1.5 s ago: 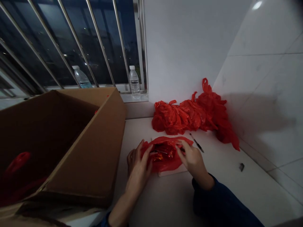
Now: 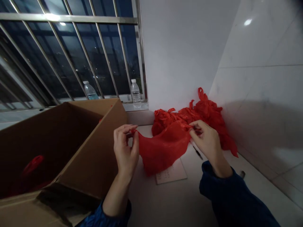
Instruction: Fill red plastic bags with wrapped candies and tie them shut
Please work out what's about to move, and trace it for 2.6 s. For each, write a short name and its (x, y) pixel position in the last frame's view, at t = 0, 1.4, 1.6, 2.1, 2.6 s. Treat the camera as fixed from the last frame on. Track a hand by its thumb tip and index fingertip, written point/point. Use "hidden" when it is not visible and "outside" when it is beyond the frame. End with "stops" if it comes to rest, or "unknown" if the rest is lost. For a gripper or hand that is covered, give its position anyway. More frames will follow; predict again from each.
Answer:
red plastic bag of candies: (162, 148) (164, 162) (164, 162) (159, 163) (160, 162)
left hand: (137, 134)/(136, 128) (166, 145)/(157, 128) (166, 149)/(151, 129) (155, 140)/(157, 133) (152, 136)/(155, 131)
right hand: (191, 131)/(189, 128) (167, 131)/(160, 136) (164, 133)/(161, 137) (163, 143)/(161, 143) (167, 146)/(171, 148)

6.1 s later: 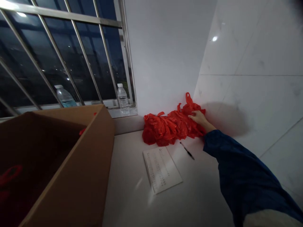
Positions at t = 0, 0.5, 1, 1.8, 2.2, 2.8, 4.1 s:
red plastic bag of candies: (193, 121) (179, 145) (163, 176) (157, 177) (158, 179) (158, 174) (166, 172)
right hand: (189, 112)/(191, 111) (179, 125)/(185, 124) (174, 154)/(169, 147) (173, 163)/(172, 159) (172, 173)/(169, 168) (176, 158)/(178, 161) (182, 151)/(183, 147)

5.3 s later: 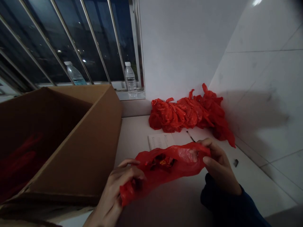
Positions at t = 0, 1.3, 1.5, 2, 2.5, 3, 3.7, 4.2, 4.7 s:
red plastic bag of candies: (165, 166) (168, 169) (165, 162) (162, 159) (158, 153) (159, 153) (158, 154) (158, 153) (153, 145)
left hand: (127, 199)/(142, 187) (150, 199)/(147, 168) (134, 183)/(145, 174) (139, 147)/(146, 144) (147, 123)/(152, 125) (160, 131)/(154, 126) (160, 138)/(161, 132) (149, 126)/(153, 121) (134, 128)/(137, 123)
right hand: (203, 157)/(201, 150) (217, 207)/(212, 193) (192, 167)/(203, 152) (179, 137)/(174, 133) (161, 125)/(165, 110) (164, 120)/(156, 129) (162, 136)/(165, 134) (164, 136)/(165, 137) (177, 145)/(184, 147)

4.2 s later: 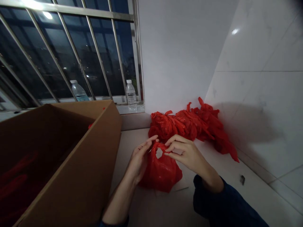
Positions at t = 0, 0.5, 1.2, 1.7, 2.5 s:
red plastic bag of candies: (161, 172) (155, 162) (164, 164) (159, 158) (159, 169)
left hand: (151, 142)/(155, 137) (135, 143)/(139, 138) (166, 158)/(156, 133) (157, 146)/(158, 145) (159, 162)/(158, 153)
right hand: (167, 153)/(167, 154) (181, 163)/(188, 165) (165, 139)/(166, 144) (162, 161)/(159, 152) (158, 175)/(158, 157)

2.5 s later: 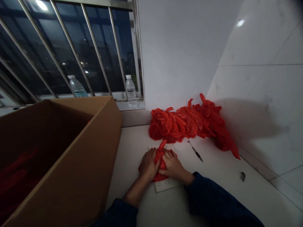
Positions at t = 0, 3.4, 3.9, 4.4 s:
red plastic bag of candies: (159, 165) hidden (26, 165) (26, 165)
red plastic bag of candies: hidden hidden (216, 116) (165, 150)
right hand: (158, 171)/(158, 154) (202, 118)/(202, 115) (212, 105)/(213, 106) (181, 142)/(183, 139)

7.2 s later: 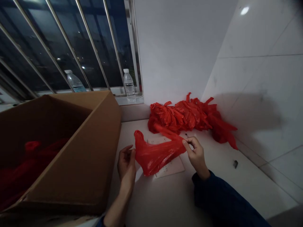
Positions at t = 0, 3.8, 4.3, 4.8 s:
red plastic bag of candies: (156, 154) (169, 165) (168, 164) (170, 168)
left hand: (135, 149)/(133, 146) (149, 177)/(154, 158) stops
right hand: (185, 141)/(184, 143) (165, 161)/(164, 159) unknown

